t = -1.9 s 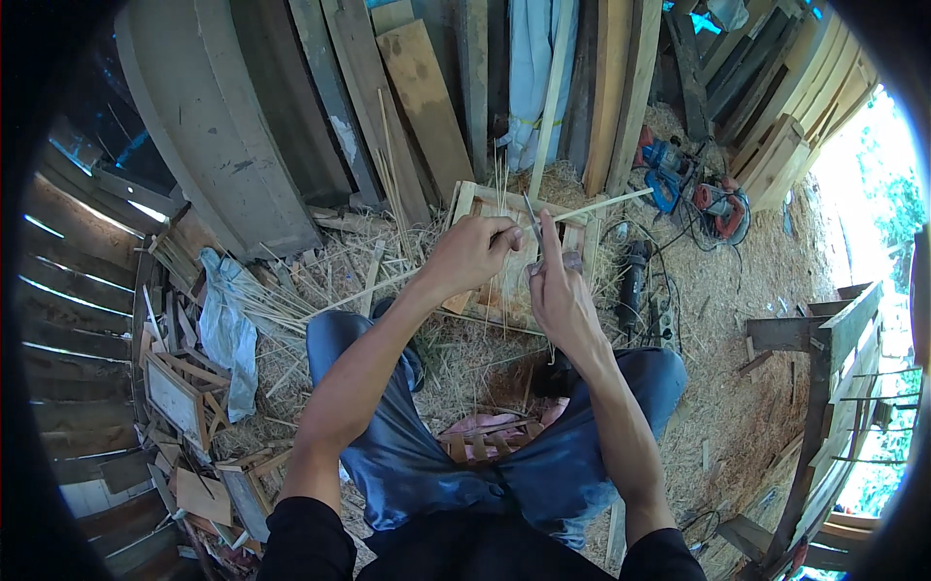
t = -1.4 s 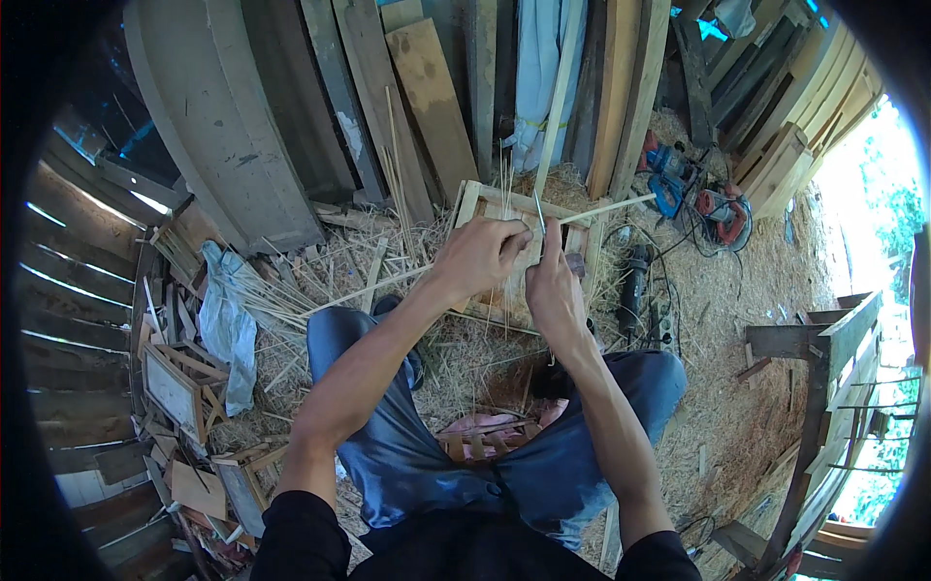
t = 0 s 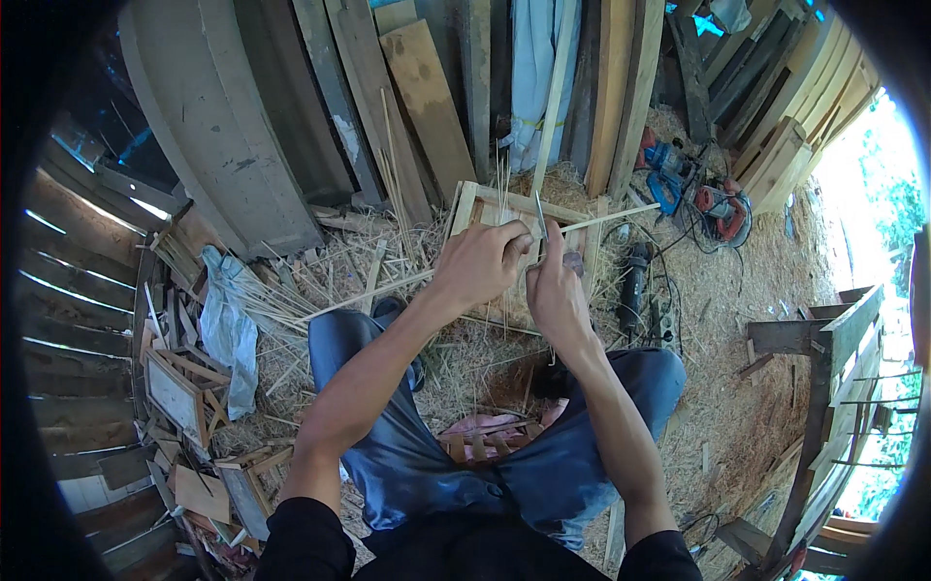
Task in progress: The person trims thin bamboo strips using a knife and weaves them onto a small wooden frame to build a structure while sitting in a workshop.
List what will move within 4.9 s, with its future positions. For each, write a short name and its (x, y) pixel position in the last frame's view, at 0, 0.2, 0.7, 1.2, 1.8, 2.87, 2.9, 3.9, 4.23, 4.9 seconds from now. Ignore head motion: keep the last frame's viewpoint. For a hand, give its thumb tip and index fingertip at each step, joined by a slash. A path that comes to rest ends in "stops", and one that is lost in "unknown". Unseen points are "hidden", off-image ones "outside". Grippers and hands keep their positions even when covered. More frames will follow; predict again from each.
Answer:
knife with dark handle: (543, 228) (542, 227) (541, 225) (543, 228) (541, 229) (589, 255) (591, 254) (640, 213) (603, 227) (565, 249)
long thin bamboo strip: (487, 253) (485, 259) (483, 255) (480, 263) (477, 260) (571, 276) (571, 274) (545, 237) (538, 247) (511, 257)
left hand: (524, 238)/(522, 238) (525, 244)/(522, 243) (519, 244)/(522, 241) (521, 249)/(521, 247) (521, 243)/(516, 245) (537, 195)/(531, 195) (534, 194)/(528, 193) (577, 242)/(586, 224) (543, 247)/(559, 230) (542, 254)/(542, 245)
right hand: (536, 265)/(553, 219) (533, 263)/(551, 226) (538, 261)/(552, 221) (532, 258)/(547, 228) (532, 261)/(548, 226) (592, 267)/(595, 269) (593, 264)/(596, 268) (637, 239)/(637, 214) (598, 267)/(616, 210) (565, 291)/(585, 226)

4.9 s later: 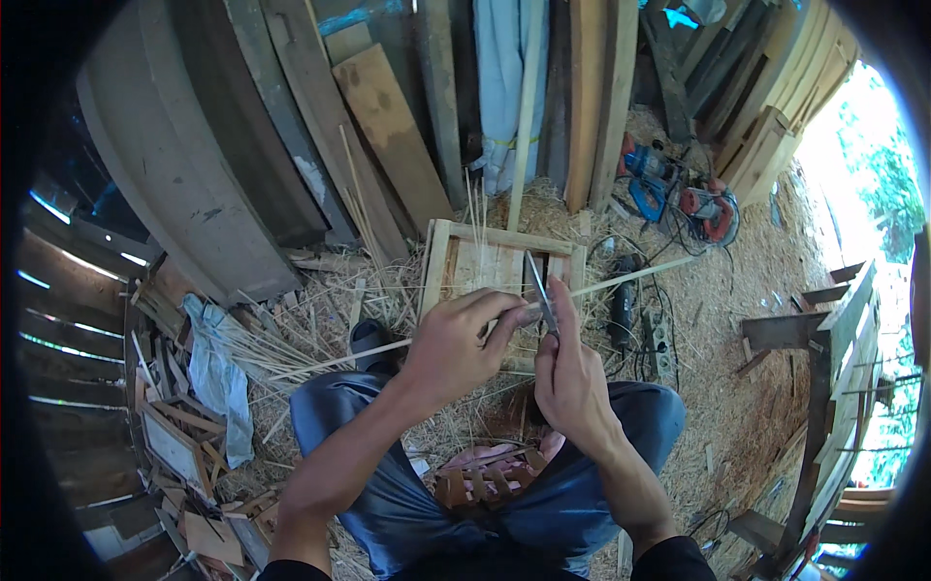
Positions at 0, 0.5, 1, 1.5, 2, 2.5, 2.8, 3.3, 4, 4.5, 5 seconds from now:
knife with dark handle: (545, 302) (532, 295) (536, 264) (516, 258) (521, 271) (522, 254) (522, 255) (516, 260) (520, 254) (515, 257) (520, 261)
long thin bamboo strip: (487, 320) (482, 317) (472, 281) (468, 276) (470, 283) (459, 287) (456, 301) (445, 294) (448, 303) (443, 306) (438, 303)
left hand: (520, 313)/(520, 302) (506, 312)/(504, 300) (510, 271)/(503, 263) (485, 273)/(479, 263) (501, 278)/(495, 272) (506, 272)/(502, 266) (507, 278)/(503, 275) (499, 279)/(493, 276) stops
right hand: (549, 346)/(566, 275) (534, 338)/(549, 266) (535, 300)/(546, 241) (520, 298)/(525, 235) (525, 309)/(537, 243) (518, 300)/(533, 247) (520, 300)/(531, 257) (514, 291)/(522, 268) (521, 293)/(530, 246) (520, 299)/(528, 246) (530, 307)/(536, 246)

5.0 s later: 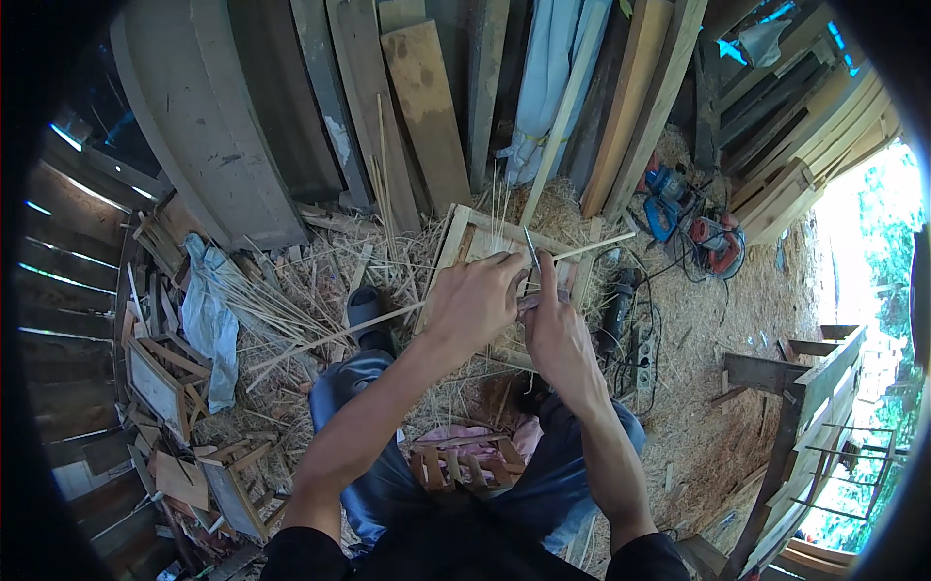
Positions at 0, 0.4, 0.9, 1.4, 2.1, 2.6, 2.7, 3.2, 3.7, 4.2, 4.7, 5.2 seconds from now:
knife with dark handle: (537, 266) (543, 265) (542, 264) (534, 260) (539, 265) (545, 271) (547, 272) (545, 258) (586, 280) (548, 275) stops
long thin bamboo strip: (454, 292) (457, 304) (454, 312) (447, 281) (450, 299) (463, 323) (464, 322) (452, 300) (460, 263) (485, 263) (475, 268) (471, 268)
left hand: (517, 275)/(514, 271) (522, 280)/(518, 276) (521, 288)/(515, 282) (510, 254)/(505, 248) (517, 277)/(512, 271) (526, 306)/(514, 293) (526, 309)/(514, 296) (515, 279)/(515, 268) (500, 246)/(501, 239) (514, 257)/(511, 250) stops
right hand: (538, 310)/(555, 255) (536, 302)/(554, 257) (535, 301)/(549, 274) (536, 311)/(551, 242) (537, 312)/(557, 244) (533, 307)/(552, 270) (534, 307)/(551, 275) (543, 307)/(571, 240) (571, 301)/(584, 262) (547, 307)/(552, 276) (546, 305)/(550, 286) (544, 295)/(549, 298)

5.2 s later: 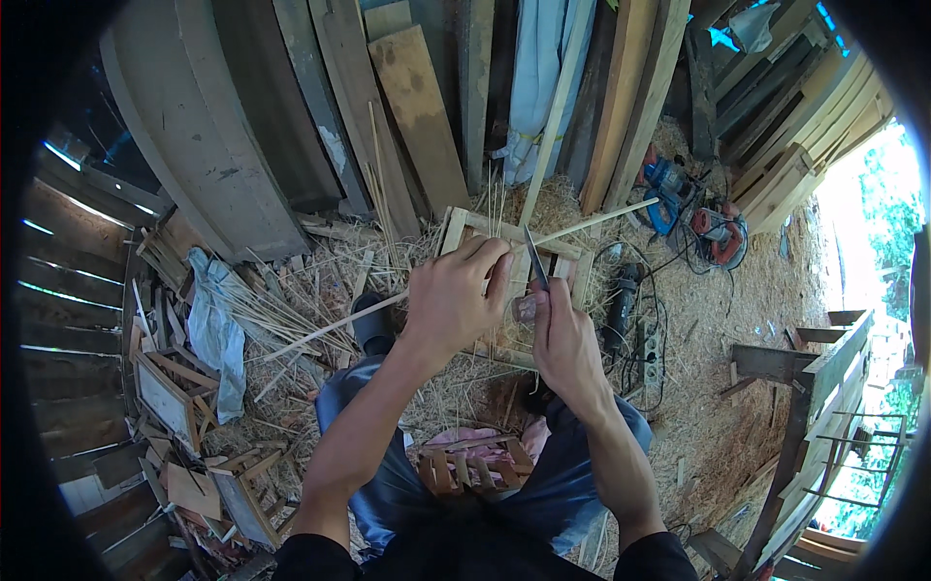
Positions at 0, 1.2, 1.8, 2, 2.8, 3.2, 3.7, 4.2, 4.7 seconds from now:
knife with dark handle: (540, 273) (539, 273) (545, 274) (533, 266) (539, 272) (535, 273) (534, 270) (529, 276) (588, 249)
long thin bamboo strip: (465, 270) (440, 302) (450, 318) (462, 285) (439, 287) (436, 297) (445, 288) (441, 277) (459, 253)
left hand: (506, 258)/(503, 253) (506, 291)/(501, 280) (519, 305)/(513, 291) (504, 266)/(499, 264) (507, 269)/(498, 266) (504, 276)/(490, 277) (508, 269)/(494, 265) (501, 263)/(488, 253) (515, 266)/(505, 253)
right hand: (541, 294)/(547, 297) (534, 307)/(542, 301) (537, 300)/(547, 292) (537, 294)/(544, 283) (537, 305)/(549, 312) (532, 306)/(544, 312) (536, 306)/(549, 307) (533, 312)/(544, 314) (563, 269)/(591, 263)

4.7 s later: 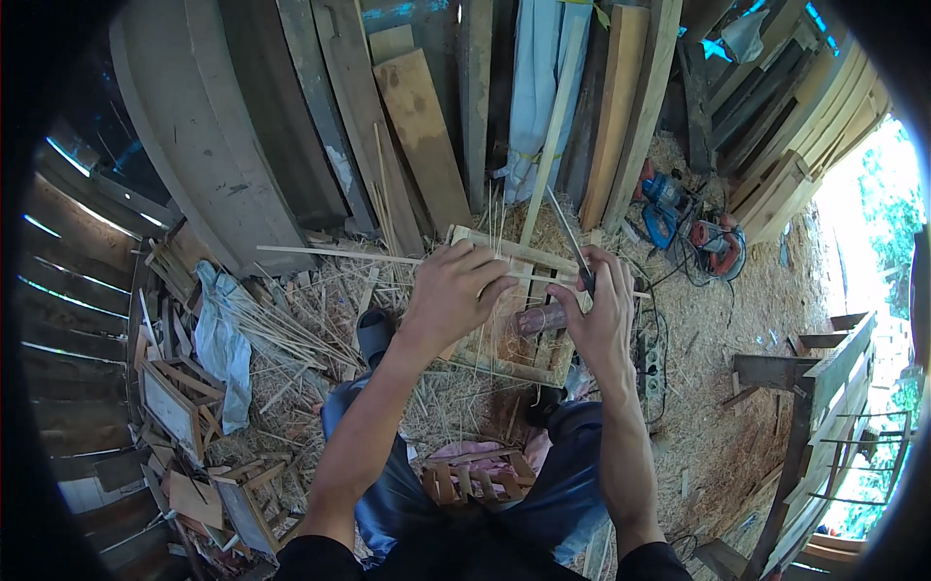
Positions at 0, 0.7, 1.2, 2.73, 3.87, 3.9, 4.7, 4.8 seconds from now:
knife with dark handle: (580, 261) (569, 269) (559, 274) (603, 263) (594, 249) (587, 248) (627, 233) (612, 252)
long thin bamboo strip: (458, 267) (466, 278) (463, 286) (438, 305) (441, 283) (440, 285) (517, 183) (509, 174)
left hand: (511, 279)/(502, 267) (516, 281)/(505, 277) (517, 274)/(504, 272) (511, 288)/(522, 272) (521, 285)/(520, 274) (523, 283)/(521, 272) (503, 246)/(509, 251) (508, 249)/(514, 252)
right hand: (558, 281)/(584, 275) (556, 284)/(578, 290) (550, 290)/(572, 298) (587, 292)/(608, 288) (573, 267)/(585, 277) (561, 272)/(575, 279) (625, 251)/(613, 243) (592, 255)/(584, 245)

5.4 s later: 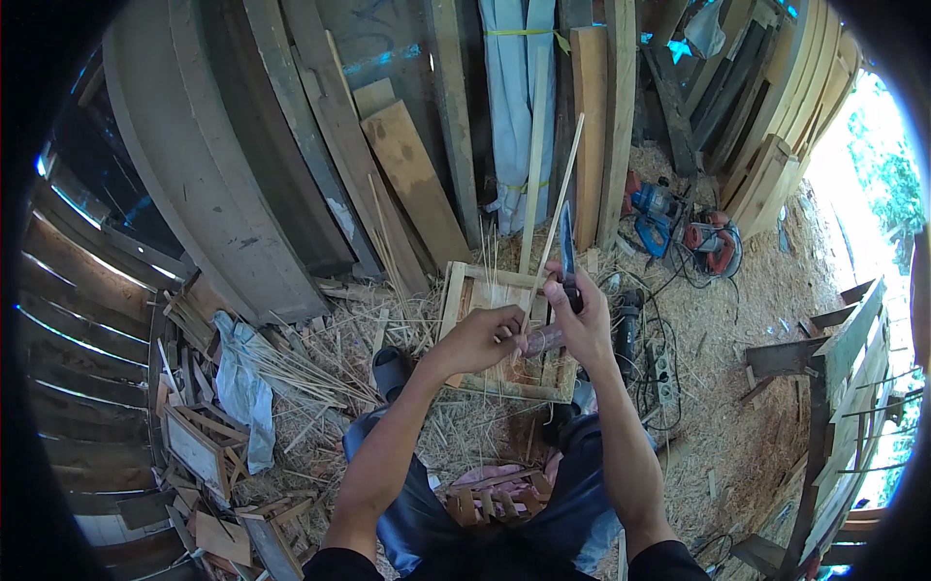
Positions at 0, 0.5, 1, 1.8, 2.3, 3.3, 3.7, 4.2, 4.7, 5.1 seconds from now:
knife with dark handle: (567, 269) (518, 297) (531, 291) (522, 302) (536, 299) (529, 304) (528, 313) (535, 293) (604, 258) (584, 277)
long thin bamboo strip: (554, 228) (581, 235) (589, 228) (582, 231) (584, 238) (583, 233) (574, 249) (574, 259) (560, 328) (547, 315)
left hand: (517, 335)/(524, 326) (514, 300)/(520, 303) (523, 294)/(528, 305) (512, 303)/(517, 312) (519, 305)/(523, 313) (528, 315)/(533, 324) (531, 319)/(533, 322) (530, 328)/(528, 332) (496, 402)/(497, 403) (489, 386)/(496, 380)
right hand: (547, 282)/(549, 272) (533, 300)/(536, 293) (543, 297)/(548, 283) (524, 308)/(542, 309) (538, 301)/(560, 305) (540, 308)/(549, 305) (541, 315)/(550, 310) (558, 295)/(564, 290) (627, 268)/(628, 270) (596, 286)/(595, 286)

